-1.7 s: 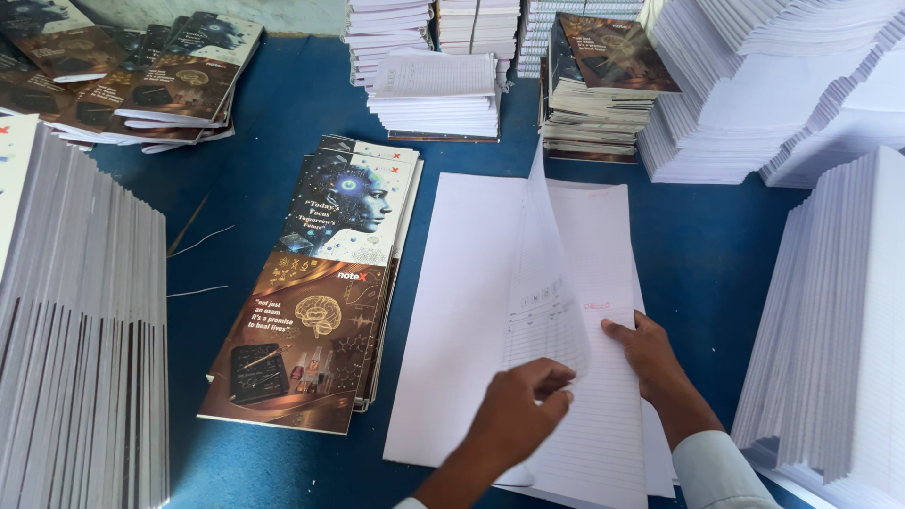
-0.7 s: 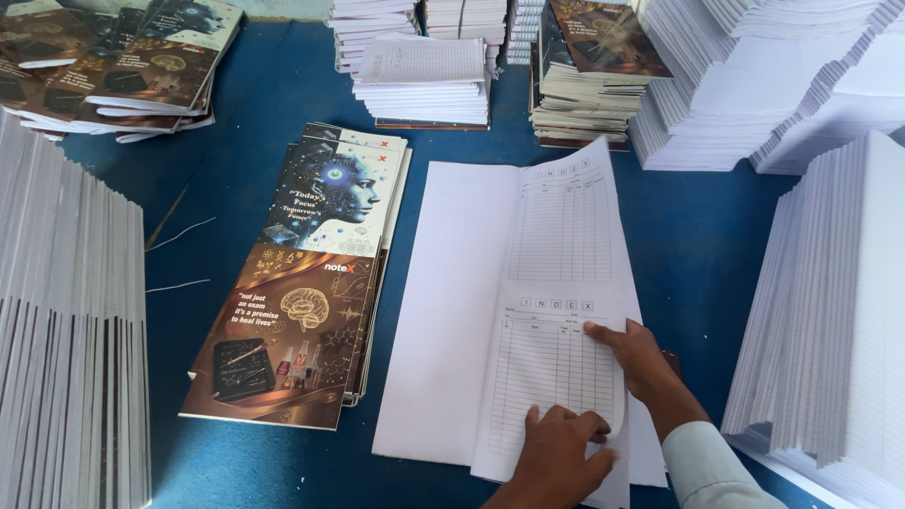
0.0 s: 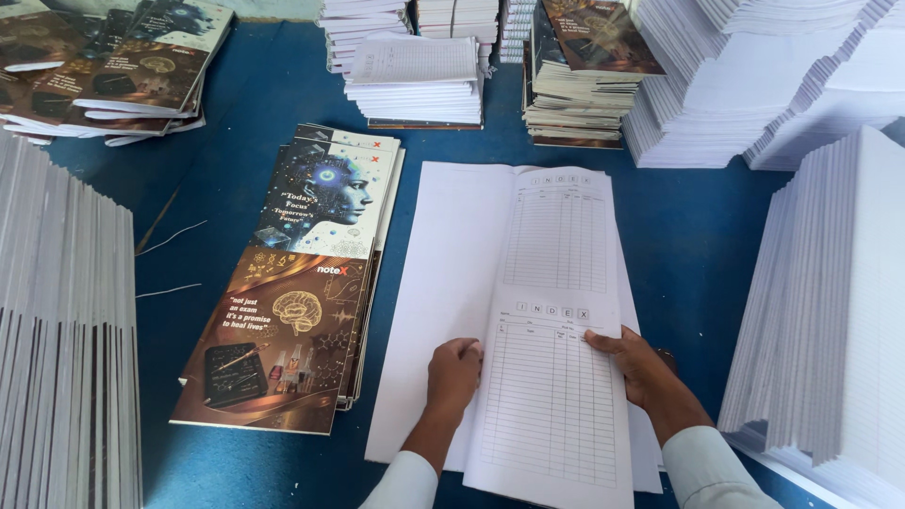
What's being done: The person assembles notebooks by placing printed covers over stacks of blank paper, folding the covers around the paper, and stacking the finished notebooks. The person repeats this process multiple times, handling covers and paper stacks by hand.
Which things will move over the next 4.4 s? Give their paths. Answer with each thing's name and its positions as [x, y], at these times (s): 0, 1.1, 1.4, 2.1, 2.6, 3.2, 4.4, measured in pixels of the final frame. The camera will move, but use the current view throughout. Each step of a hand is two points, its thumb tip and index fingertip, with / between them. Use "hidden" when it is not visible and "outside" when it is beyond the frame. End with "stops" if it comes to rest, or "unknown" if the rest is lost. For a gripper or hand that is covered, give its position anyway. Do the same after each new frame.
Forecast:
white index sheet: [553, 320] [549, 322] [547, 327] [554, 325] [545, 335] [548, 337] [540, 320]
left hand: [477, 347]/[479, 347] [496, 353]/[500, 349] [508, 368]/[504, 361] [510, 364]/[505, 358] [492, 357]/[499, 365] [494, 364]/[492, 361] [365, 339]/[323, 311]
right hand: [587, 335]/[589, 334] [579, 338]/[582, 337] [577, 341]/[585, 340] [585, 334]/[589, 352] [575, 347]/[579, 348] [574, 347]/[580, 354] [574, 331]/[572, 325]

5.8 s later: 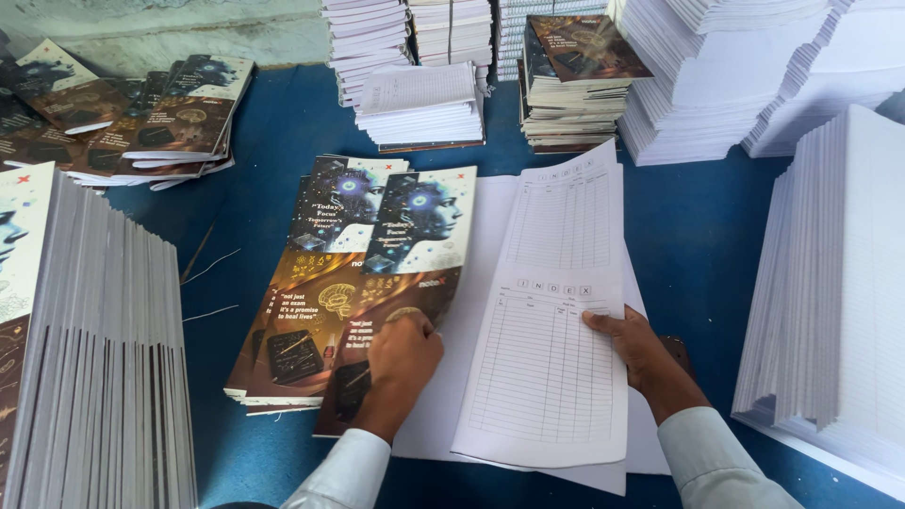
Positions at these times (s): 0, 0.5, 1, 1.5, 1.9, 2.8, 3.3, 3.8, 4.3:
printed noteX notebook cover: [400, 287] [428, 288] [487, 297] [507, 302] [525, 316] [509, 295] [506, 286] stops
white index sheet: [554, 304] [565, 305] [575, 319] [568, 355] [602, 379] hidden hidden hidden hidden
left hand: [436, 335]/[430, 337] [471, 339]/[460, 349] [517, 359]/[505, 365] [528, 358]/[520, 360] [575, 395]/[559, 399] [441, 303]/[457, 302] [436, 297]/[454, 295] stops
right hand: [586, 314]/[585, 311] [595, 312]/[597, 308] [589, 318]/[589, 316] [580, 329]/[584, 324] [578, 330]/[574, 324] [570, 318]/[558, 303] [567, 317]/[557, 302] [567, 324]/[555, 304] [566, 326]/[554, 308]

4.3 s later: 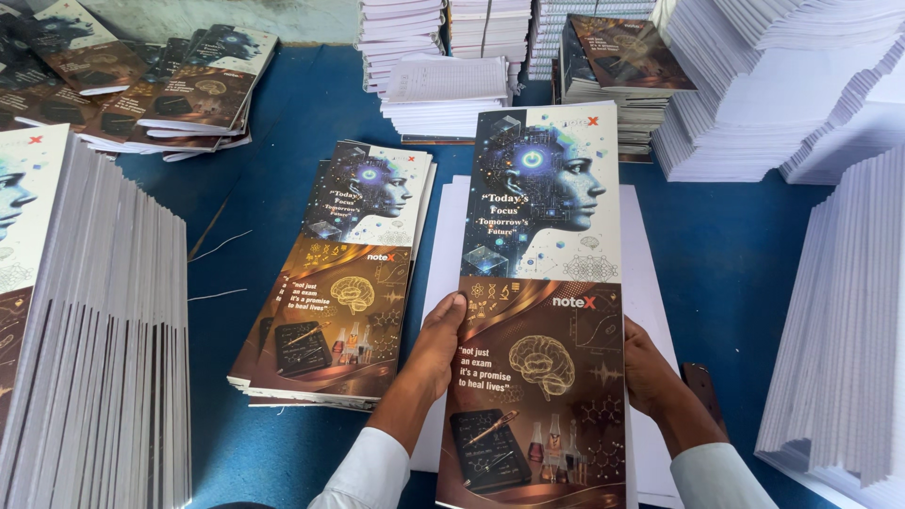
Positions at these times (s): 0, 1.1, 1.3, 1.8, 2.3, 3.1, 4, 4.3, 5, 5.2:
printed noteX notebook cover: [540, 290] [543, 287] [544, 287] [539, 288] [541, 294] [505, 285] [162, 234] outside outside outside
left hand: [459, 296]/[475, 295] [475, 299]/[484, 298] [482, 303]/[488, 303] [482, 306]/[485, 306] [483, 306]/[488, 306] [456, 293]/[452, 269] [45, 239]/[70, 219] outside outside outside
right hand: [592, 340]/[580, 320] [584, 345]/[577, 335] [590, 341]/[584, 330] [590, 321]/[577, 313] [615, 294]/[593, 292] [578, 295]/[564, 273] [527, 311]/[532, 315] [518, 332]/[537, 331] [534, 367]/[564, 349] [534, 371]/[566, 350]

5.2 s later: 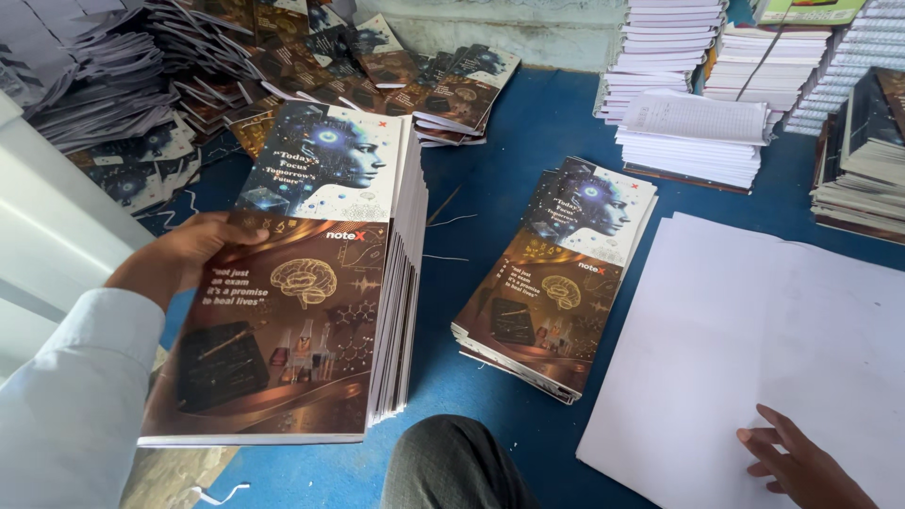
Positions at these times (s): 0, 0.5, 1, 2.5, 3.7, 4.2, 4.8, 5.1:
printed noteX notebook cover: [297, 238] [298, 234] [299, 235] [308, 231] [331, 218] stops
left hand: [263, 234]/[253, 226] [266, 232]/[250, 227] [269, 233]/[245, 223] [275, 229]/[268, 212] [631, 345]/[619, 329] [639, 432]/[609, 390] [643, 421]/[610, 368] [649, 418]/[607, 364]
right hand: [734, 425]/[773, 419] [734, 443]/[762, 419] [732, 446]/[760, 419] [726, 448]/[747, 414] [725, 461]/[742, 424] [718, 474]/[734, 433] stops

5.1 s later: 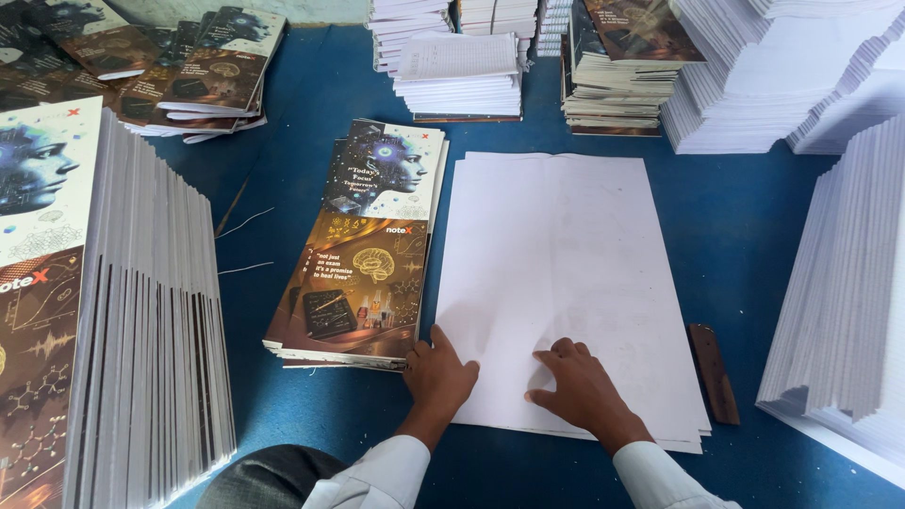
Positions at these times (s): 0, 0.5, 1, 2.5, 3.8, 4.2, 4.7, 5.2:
white index sheet: [559, 280] [561, 280] [560, 282] [563, 281] [578, 281] [581, 285] [569, 289] [568, 286]
left hand: [476, 368]/[430, 330] [475, 351]/[429, 326] [454, 350]/[443, 333] [459, 347]/[445, 322] [472, 333]/[480, 298] [472, 336]/[483, 303] [460, 342]/[467, 305] [460, 343]/[467, 305]
right hand: [532, 400]/[542, 358] [531, 400]/[542, 359] [532, 387]/[544, 353] [554, 359]/[538, 320] [844, 281]/[899, 257] [878, 299]/outside [904, 311]/outside outside

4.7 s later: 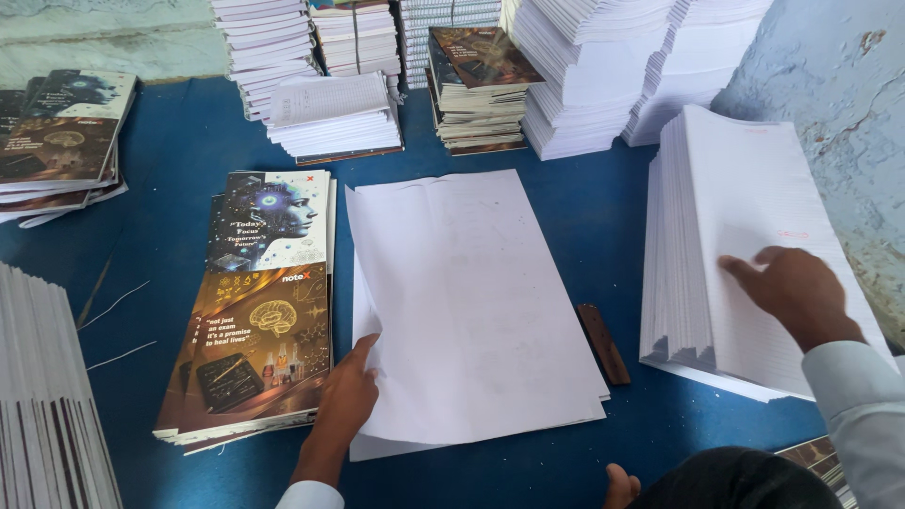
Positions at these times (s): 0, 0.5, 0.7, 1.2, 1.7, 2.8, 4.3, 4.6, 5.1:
white index sheet: [467, 300] [464, 298] [465, 298] [465, 296] [474, 294] [445, 301] [414, 307] [414, 304] [422, 300]
folded bundle of ruled paper: [768, 247] [760, 247] [747, 251] [742, 257] [738, 247] [540, 284] [489, 285] [487, 287] [488, 293]
left hand: [373, 373]/[375, 335] [373, 374]/[375, 335] [375, 372]/[376, 333] [373, 371]/[369, 331] [374, 356]/[382, 319] [378, 357]/[392, 318] [373, 363]/[390, 323] [381, 354]/[386, 314] [424, 339]/[420, 312]
right hand: [726, 266]/[766, 268] [772, 281]/[820, 300] [751, 280]/[802, 300] [759, 276]/[798, 285] [759, 269]/[786, 278] [582, 268]/[583, 253] [524, 276]/[529, 267] [526, 279]/[532, 269] [528, 286]/[536, 279]

